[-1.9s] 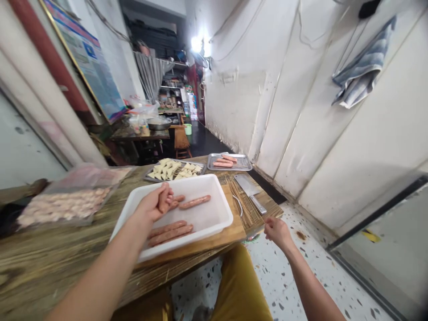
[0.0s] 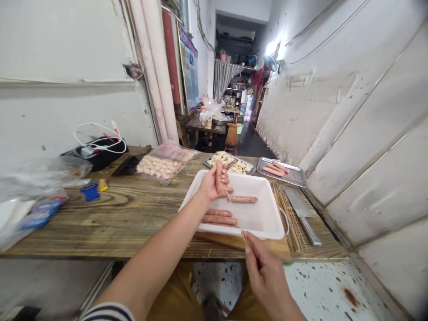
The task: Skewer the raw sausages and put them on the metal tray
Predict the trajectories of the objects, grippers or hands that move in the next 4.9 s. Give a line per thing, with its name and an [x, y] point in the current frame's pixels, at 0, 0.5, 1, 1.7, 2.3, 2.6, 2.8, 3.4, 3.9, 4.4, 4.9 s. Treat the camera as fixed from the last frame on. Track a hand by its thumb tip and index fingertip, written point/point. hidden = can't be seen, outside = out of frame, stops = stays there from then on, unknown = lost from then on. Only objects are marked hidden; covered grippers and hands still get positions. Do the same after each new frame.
thin bamboo skewer: [237, 219] [233, 222] [234, 222] [233, 222] [239, 243] [239, 243] [238, 242] [238, 243] [235, 243] [233, 243] [230, 241]
right hand: [248, 248]/[240, 231] [245, 252]/[236, 232] [245, 250]/[236, 232] [241, 241]/[234, 226] [234, 225]/[227, 211] [233, 222]/[226, 209] [233, 222]/[225, 209] [233, 221]/[224, 209] [230, 219]/[222, 220] [228, 214]/[220, 218] [227, 211]/[220, 212]

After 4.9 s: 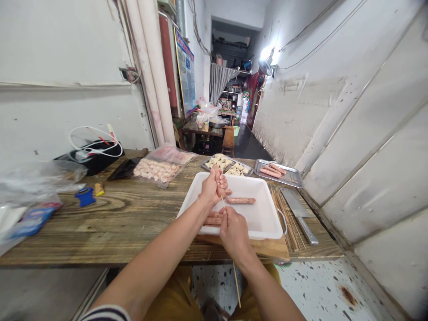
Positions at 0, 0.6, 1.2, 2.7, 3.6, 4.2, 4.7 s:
thin bamboo skewer: [230, 243] [228, 238] [227, 236] [227, 229] [225, 225] [223, 223] [228, 216]
right hand: [226, 213]/[219, 214] [225, 210]/[218, 210] [224, 206]/[218, 208] [226, 213]/[218, 218] [224, 209]/[217, 211] [223, 206]/[218, 207] [229, 217]/[223, 223]

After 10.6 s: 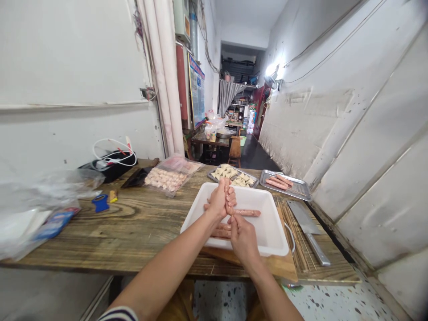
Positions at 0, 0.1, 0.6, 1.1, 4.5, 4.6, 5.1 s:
thin bamboo skewer: [233, 222] [233, 222] [234, 223] [235, 224] [231, 231] [231, 231] [235, 223]
right hand: [235, 218]/[227, 225] [235, 218]/[227, 226] [235, 223]/[230, 236] [235, 228]/[229, 240] [230, 220]/[224, 229] [229, 220]/[225, 228] [234, 219]/[228, 227]

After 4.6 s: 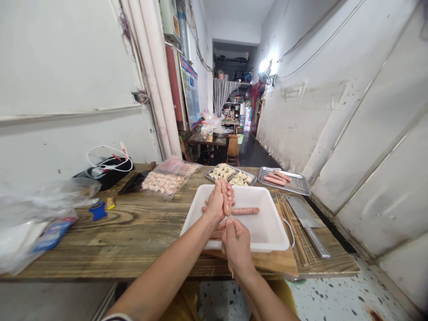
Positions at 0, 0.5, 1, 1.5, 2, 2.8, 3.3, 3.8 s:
thin bamboo skewer: [229, 231] [232, 222] [236, 225] [237, 224] [247, 216] [243, 215] [237, 214] [240, 212]
left hand: [218, 176]/[228, 187] [217, 175]/[227, 185] [216, 175]/[223, 185] [217, 176]/[224, 185] [224, 178]/[231, 180] [217, 176]/[223, 185] [213, 173]/[225, 183] [215, 174]/[231, 174]
right hand: [226, 220]/[222, 228] [231, 219]/[226, 227] [241, 231]/[235, 237] [240, 231]/[235, 237] [249, 220]/[241, 219] [238, 212]/[235, 212] [231, 208]/[232, 217] [236, 202]/[236, 212]

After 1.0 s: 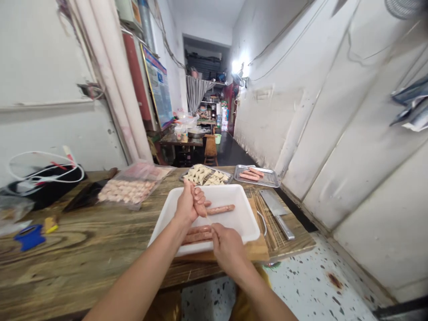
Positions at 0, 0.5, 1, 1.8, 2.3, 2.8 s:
raw pink sausage: [197, 202] [198, 202] [205, 194] [202, 198] [197, 198] [200, 195]
thin bamboo skewer: [209, 224] [210, 223] [220, 213] [217, 213] [209, 213] [213, 210]
left hand: [186, 177]/[195, 185] [187, 177]/[195, 186] [195, 179]/[202, 180] [187, 177]/[194, 186] [183, 174]/[196, 184] [185, 175]/[203, 174]
right hand: [214, 229]/[210, 236] [214, 229]/[209, 236] [223, 217]/[215, 218] [211, 211]/[209, 211] [202, 208]/[205, 217] [207, 201]/[209, 211]

